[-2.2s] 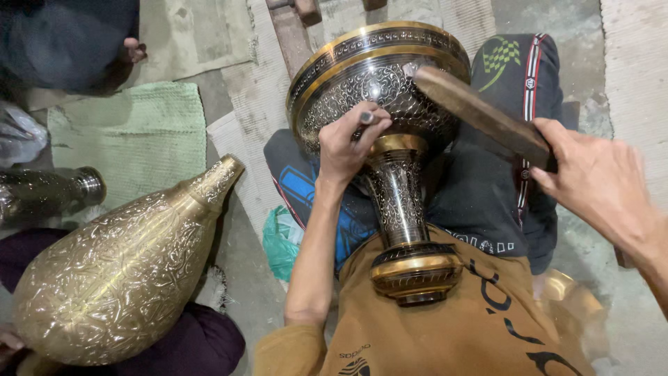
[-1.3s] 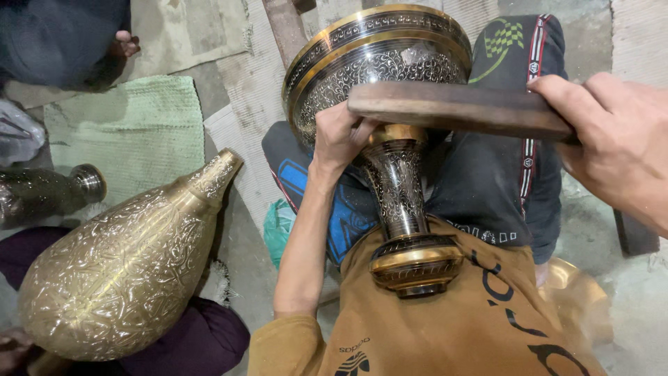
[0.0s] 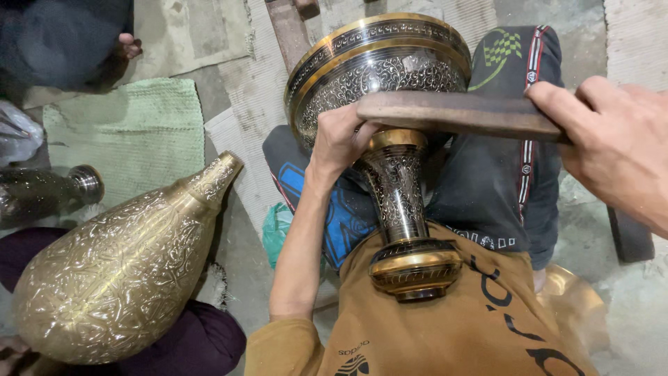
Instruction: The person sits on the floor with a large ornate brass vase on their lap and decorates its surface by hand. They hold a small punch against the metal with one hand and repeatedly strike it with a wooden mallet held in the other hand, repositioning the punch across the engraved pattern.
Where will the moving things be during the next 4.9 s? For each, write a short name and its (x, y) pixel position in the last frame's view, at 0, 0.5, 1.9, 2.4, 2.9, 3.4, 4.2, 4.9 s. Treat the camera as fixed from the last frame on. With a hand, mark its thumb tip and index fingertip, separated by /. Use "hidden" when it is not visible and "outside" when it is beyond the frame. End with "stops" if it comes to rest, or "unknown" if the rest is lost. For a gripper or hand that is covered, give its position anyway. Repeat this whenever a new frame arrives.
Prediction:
flat wooden mallet: (464, 115) (475, 103) (466, 92) (456, 123) (492, 86) (468, 110) (451, 117) (457, 116)
left hand: (385, 118)/(380, 107) (386, 103)/(377, 82) (385, 112)/(365, 98) (378, 122)/(383, 114) (389, 111)/(366, 102) (381, 114)/(361, 98) (383, 113)/(376, 98) (379, 112)/(382, 99)
right hand: (556, 137)/(537, 88) (564, 126)/(543, 77) (562, 120)/(536, 66) (578, 111)/(518, 86) (583, 84)/(545, 54) (583, 98)/(530, 72) (569, 110)/(525, 73) (575, 102)/(528, 73)

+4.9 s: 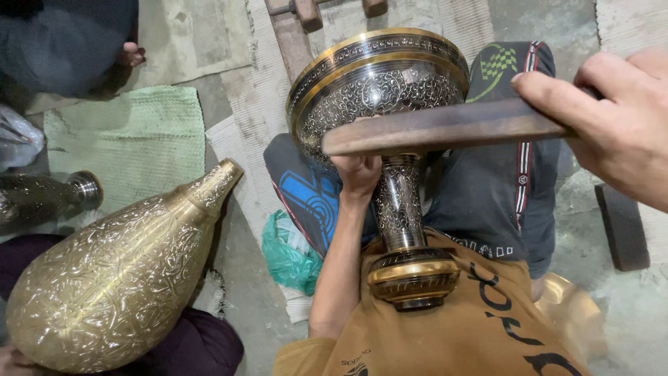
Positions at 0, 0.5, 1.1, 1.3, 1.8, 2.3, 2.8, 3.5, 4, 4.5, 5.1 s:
small metal punch: hidden hidden hidden hidden (360, 124) hidden hidden hidden (381, 96) (383, 104) (379, 102)
flat wooden mallet: (454, 126) (468, 121) (449, 107) (442, 122) (456, 96) (463, 113) (457, 100) (450, 102) (500, 85) (494, 78) (497, 60)
left hand: (378, 121)/(381, 109) (379, 117)/(358, 99) (384, 115)/(366, 101) (382, 119)/(373, 116) (384, 109)/(356, 101) (376, 113)/(366, 100) (382, 112)/(370, 106) (385, 113)/(377, 107) (396, 103)/(379, 76) (397, 109)/(389, 89) (395, 108)/(376, 80)
right hand: (569, 114)/(523, 85) (575, 122)/(539, 89) (574, 111)/(536, 65) (572, 108)/(528, 65) (557, 104)/(529, 63) (577, 104)/(518, 73) (585, 96)/(526, 56) (566, 101)/(520, 60) (594, 90)/(557, 59) (604, 80)/(573, 42) (584, 101)/(560, 61)

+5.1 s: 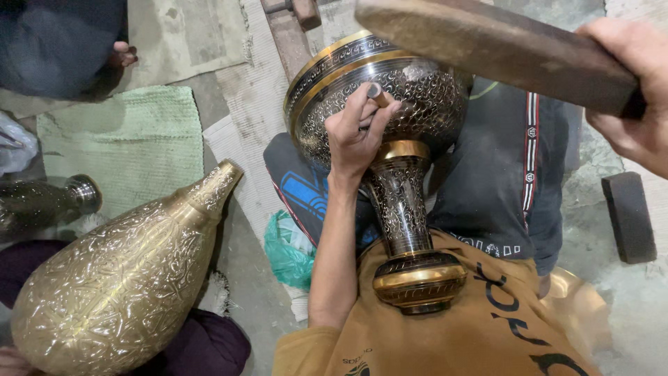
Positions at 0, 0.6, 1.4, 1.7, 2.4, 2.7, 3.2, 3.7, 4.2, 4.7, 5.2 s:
small metal punch: (380, 96) (379, 97) (354, 98) (345, 99) (351, 203) (356, 196) (372, 197) (404, 106) (425, 115) (428, 120) (428, 121)
flat wooden mallet: (501, 50) (486, 75) (483, 86) (494, 69) (469, 29) (457, 13) (429, 19) (472, 141) (477, 151) (511, 157) (490, 163)
left hand: (396, 102)/(376, 74) (392, 102)/(381, 99) (386, 100)/(383, 83) (364, 96)/(351, 84) (366, 207)/(353, 192) (367, 203)/(359, 186) (385, 208)/(377, 190) (399, 124)/(406, 96) (417, 130)/(439, 103) (416, 134)/(437, 107) (417, 134)/(437, 110)
right hand: (591, 91)/(568, 50) (607, 92)/(561, 43) (590, 92)/(556, 44) (584, 98)/(561, 48) (420, 34)/(427, 3) (414, 31)/outside (415, 64)/(445, 27) (488, 190)/(508, 157) (490, 205)/(512, 168) (498, 212)/(525, 172) (499, 214)/(526, 174)

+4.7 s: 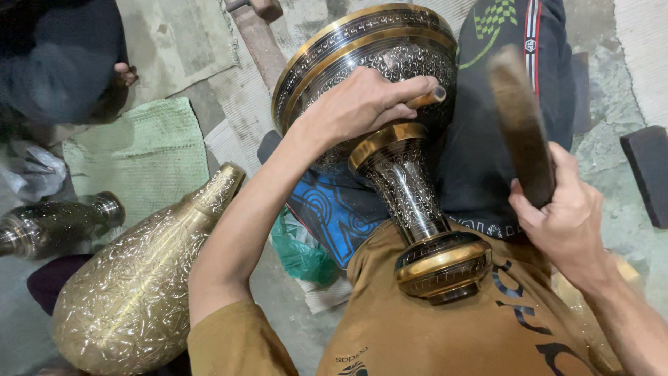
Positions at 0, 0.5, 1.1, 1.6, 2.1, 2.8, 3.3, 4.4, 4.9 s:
small metal punch: (426, 99) (425, 99) (428, 99) (421, 90) (419, 90) (421, 92) (417, 93) (421, 88) (419, 78)
flat wooden mallet: (523, 127) (500, 136) (527, 128) (615, 119) (497, 136) (519, 117) (492, 129) (493, 127) (618, 122)
left hand: (415, 115)/(433, 84) (415, 115)/(433, 87) (415, 114)/(436, 83) (411, 109)/(427, 70) (413, 109)/(429, 74) (410, 108)/(425, 78) (412, 108)/(431, 77) (412, 104)/(435, 69) (407, 102)/(423, 61)
right hand: (514, 187)/(539, 141) (515, 189)/(540, 143) (512, 188)/(535, 146) (536, 174)/(569, 150) (519, 192)/(532, 146) (518, 173)/(539, 120) (522, 171)/(540, 122) (517, 175)/(531, 125) (545, 154)/(589, 118)

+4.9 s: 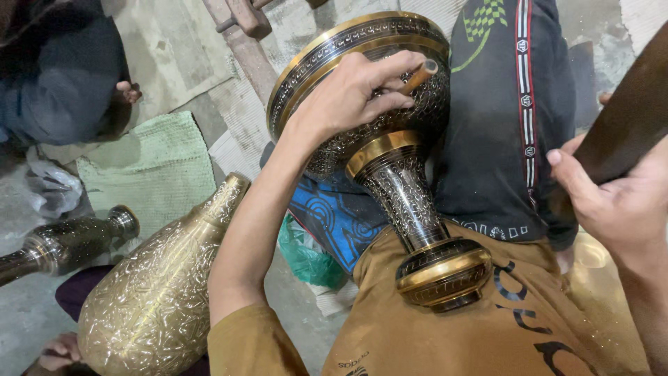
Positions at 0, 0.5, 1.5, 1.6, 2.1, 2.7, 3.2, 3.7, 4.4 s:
small metal punch: (419, 77) (397, 71) (399, 75) (403, 69) (403, 68) (403, 64) (394, 57) (383, 58) (379, 65)
flat wooden mallet: (629, 113) (513, 109) (503, 84) (521, 64) (519, 68) (525, 69) (648, 45) (493, 73) (499, 48)
left hand: (408, 101)/(422, 60) (400, 98)/(402, 54) (406, 94)/(401, 53) (406, 93)/(403, 50) (404, 92)/(405, 50) (404, 89)/(407, 42) (402, 84)/(403, 30) (391, 80)/(380, 41) (391, 80)/(378, 37)
right hand: (553, 148)/(598, 109) (538, 171)/(551, 114) (573, 127)/(565, 61) (570, 134)/(554, 66) (561, 127)/(561, 61) (584, 133)/(561, 66) (593, 115)/(575, 44) (560, 126)/(531, 63) (598, 64)/(562, 6)

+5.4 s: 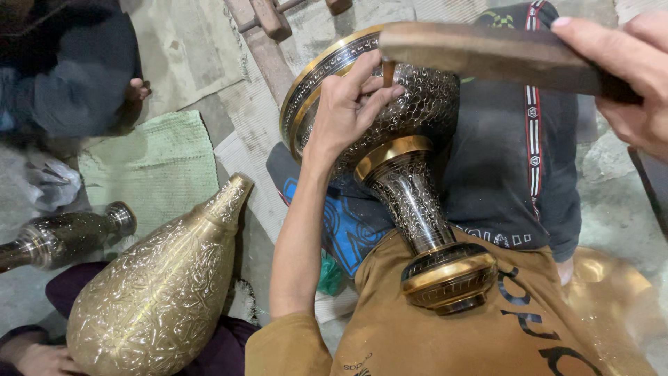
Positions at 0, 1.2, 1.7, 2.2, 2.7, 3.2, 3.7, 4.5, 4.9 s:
small metal punch: (388, 72) (388, 78) (396, 86) (396, 89) (396, 92) (397, 89) (401, 81) (390, 85) (379, 84)
flat wooden mallet: (506, 59) (521, 51) (602, 66) (507, 84) (503, 89) (504, 87) (523, 71) (505, 81) (508, 97)
left hand: (397, 88)/(393, 47) (400, 98)/(394, 63) (401, 103)/(395, 68) (402, 102)/(400, 65) (404, 103)/(400, 63) (405, 102)/(405, 58) (404, 101)/(403, 57) (396, 94)/(394, 59) (394, 98)/(381, 71)
right hand: (598, 87)/(565, 23) (582, 109)/(560, 35) (566, 123)/(595, 51) (592, 123)/(574, 61) (595, 117)/(576, 60) (602, 112)/(574, 62) (604, 118)/(574, 64) (602, 103)/(588, 43) (594, 130)/(559, 69)

